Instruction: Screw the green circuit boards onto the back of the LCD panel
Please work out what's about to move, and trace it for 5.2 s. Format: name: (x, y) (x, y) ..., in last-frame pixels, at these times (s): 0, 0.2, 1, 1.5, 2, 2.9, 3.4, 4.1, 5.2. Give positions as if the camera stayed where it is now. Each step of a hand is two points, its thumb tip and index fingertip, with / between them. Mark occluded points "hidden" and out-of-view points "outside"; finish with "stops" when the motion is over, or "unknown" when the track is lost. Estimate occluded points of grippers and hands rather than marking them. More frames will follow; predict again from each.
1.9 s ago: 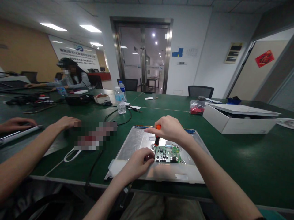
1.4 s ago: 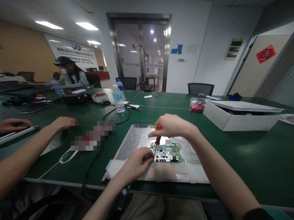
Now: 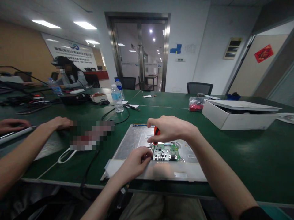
right hand: (149, 142)/(149, 128) (144, 133)/(150, 130) (150, 147)/(150, 132) (152, 137)/(152, 132) (146, 134)/(154, 136) (145, 136)/(151, 135) (144, 141)/(148, 129) (141, 138)/(154, 136) (142, 140)/(152, 132)

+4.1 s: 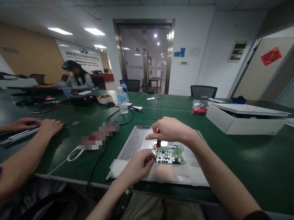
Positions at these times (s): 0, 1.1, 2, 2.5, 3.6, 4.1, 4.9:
right hand: (146, 139)/(159, 138) (147, 141)/(156, 133) (154, 138)/(153, 134) (148, 136)/(157, 134) (162, 143)/(153, 140) (153, 136)/(152, 135) (152, 141)/(150, 135)

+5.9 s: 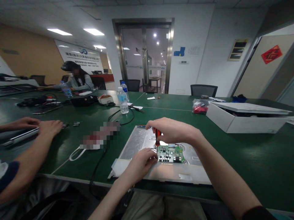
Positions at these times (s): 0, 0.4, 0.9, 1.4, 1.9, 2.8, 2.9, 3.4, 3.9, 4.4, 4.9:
orange and black screwdriver: (158, 142) (158, 141) (157, 141) (158, 141) (158, 142) (159, 141) (159, 142) (159, 142) (160, 141) (161, 140) (163, 136)
right hand: (158, 139)/(146, 132) (159, 139)/(147, 132) (156, 140)/(148, 131) (151, 137)/(157, 136) (158, 138)/(155, 134) (154, 138)/(156, 132) (153, 140)/(156, 133) (155, 138)/(154, 131) (155, 138)/(155, 130) (156, 137)/(157, 129) (158, 134)/(159, 127)

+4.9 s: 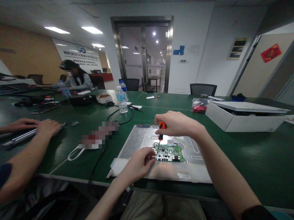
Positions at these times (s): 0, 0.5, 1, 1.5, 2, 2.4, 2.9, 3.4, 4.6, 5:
orange and black screwdriver: (161, 136) (185, 125) (190, 126) (189, 126) (193, 124) (192, 125) (194, 123) (198, 123) (188, 128) (187, 129)
left hand: (153, 161)/(155, 158) (152, 146)/(153, 148) (155, 137)/(160, 136) (162, 131)/(165, 135) (176, 140)/(178, 141) (178, 145)/(180, 146) (178, 143)/(179, 145) (181, 146)/(180, 146) (179, 146)/(180, 146) (178, 146)/(180, 147)
right hand: (157, 133)/(158, 126) (187, 121)/(185, 126) (192, 123)/(191, 128) (193, 122)/(191, 127) (195, 121)/(194, 125) (195, 122)/(193, 126) (198, 119)/(198, 121) (197, 119)/(203, 117) (189, 126)/(192, 117) (187, 128)/(190, 115)

